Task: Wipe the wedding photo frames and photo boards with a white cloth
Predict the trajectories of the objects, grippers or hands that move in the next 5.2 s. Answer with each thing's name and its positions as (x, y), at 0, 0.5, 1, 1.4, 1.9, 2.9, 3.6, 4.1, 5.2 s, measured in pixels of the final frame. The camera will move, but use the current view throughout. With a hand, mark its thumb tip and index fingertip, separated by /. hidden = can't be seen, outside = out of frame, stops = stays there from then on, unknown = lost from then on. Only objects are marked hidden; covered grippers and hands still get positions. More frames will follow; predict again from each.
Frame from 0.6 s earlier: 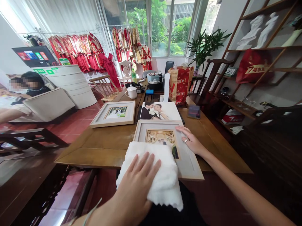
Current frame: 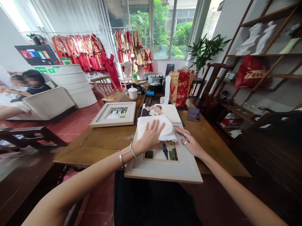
white cleaning cloth: (156, 129) (162, 171) (167, 139) (183, 181) (164, 129) (171, 169) (163, 176) (148, 134) (148, 127)
left hand: (158, 140)/(164, 124) (162, 197)/(172, 161) (168, 153)/(173, 135) (194, 205)/(208, 178) (166, 133)/(175, 127) (173, 185)/(187, 167) (170, 190)/(181, 170) (148, 144)/(158, 126) (148, 136)/(158, 123)
right hand: (182, 140)/(175, 130) (183, 140)/(175, 130) (183, 139)/(177, 131) (184, 138)/(177, 131) (184, 139)/(181, 135) (184, 139)/(179, 135) (182, 136)/(177, 129) stops

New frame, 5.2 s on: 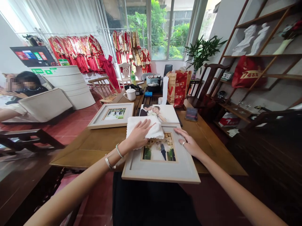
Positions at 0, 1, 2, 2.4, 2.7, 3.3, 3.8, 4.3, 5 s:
white cleaning cloth: (144, 128) (154, 131) (167, 152) (174, 173) (162, 144) (163, 128) (154, 179) (143, 137) (141, 180)
left hand: (145, 137)/(154, 124) (156, 143)/(164, 126) (178, 171)/(178, 145) (181, 194)/(191, 165) (164, 152)/(177, 143) (160, 137)/(175, 130) (159, 194)/(176, 173) (144, 144)/(156, 132) (134, 210)/(160, 170)
right hand: (180, 140)/(174, 130) (179, 140)/(173, 130) (178, 137)/(173, 131) (178, 136)/(173, 130) (180, 137)/(174, 129) (182, 138)/(180, 133) (182, 139)/(177, 130) stops

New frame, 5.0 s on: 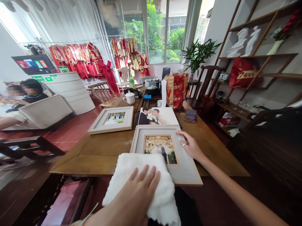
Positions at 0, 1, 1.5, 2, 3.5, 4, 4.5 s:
white cleaning cloth: (142, 185) (147, 156) (149, 161) (154, 139) (179, 184) (171, 164) (164, 130)
left hand: (136, 216)/(161, 175) (145, 175)/(158, 150) (148, 177)/(160, 152) (153, 150)/(163, 137) (188, 211)/(192, 174) (172, 177)/(185, 159) (164, 137)/(176, 130)
right hand: (181, 141)/(176, 133) (181, 141)/(176, 133) (181, 142)/(175, 134) (181, 142)/(175, 133) (180, 140)/(176, 135) (182, 141)/(177, 136) (182, 141)/(181, 137)

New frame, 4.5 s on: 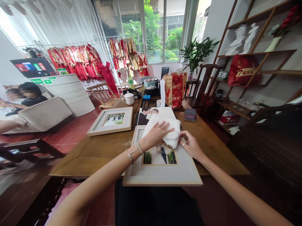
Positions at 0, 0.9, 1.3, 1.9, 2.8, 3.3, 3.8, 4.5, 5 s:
white cleaning cloth: (162, 130) (165, 157) (159, 136) (168, 178) (170, 188) (145, 134) (150, 175) (138, 136) (135, 184)
left hand: (162, 138)/(174, 130) (170, 171)/(179, 152) (162, 144)/(172, 134) (179, 194)/(188, 175) (180, 212)/(190, 181) (148, 143)/(158, 131) (152, 196)/(168, 171) (138, 146)/(150, 131) (122, 218)/(156, 178)

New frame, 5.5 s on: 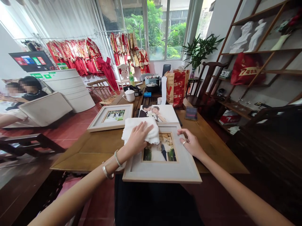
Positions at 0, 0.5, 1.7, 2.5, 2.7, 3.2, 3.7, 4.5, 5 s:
white cleaning cloth: (140, 131) (144, 178) (186, 183) (162, 132) (160, 138) (157, 138) (160, 136) (156, 139) (162, 152)
left hand: (141, 141)/(153, 126) (141, 200)/(164, 170) (198, 210)/(212, 185) (166, 141)/(175, 129) (162, 147)/(174, 138) (156, 146)/(171, 137) (159, 143)/(174, 136) (161, 147)/(169, 136) (167, 163)/(177, 150)

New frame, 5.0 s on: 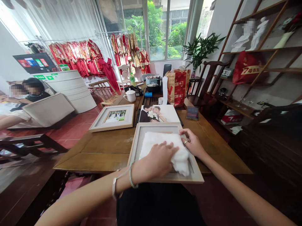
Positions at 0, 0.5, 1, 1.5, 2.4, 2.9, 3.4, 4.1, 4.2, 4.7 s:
white cleaning cloth: (165, 151) (160, 158) (157, 142) (155, 158) (150, 171) (143, 145) (143, 136) (146, 143) (146, 134) (152, 162)
left hand: (169, 162)/(180, 150) (168, 169)/(178, 153) (161, 152)/(167, 143) (160, 175)/(168, 150) (147, 191)/(160, 165) (146, 156)/(151, 140) (147, 144)/(150, 135) (147, 155)/(154, 143) (146, 144)/(153, 134) (149, 178)/(162, 158)

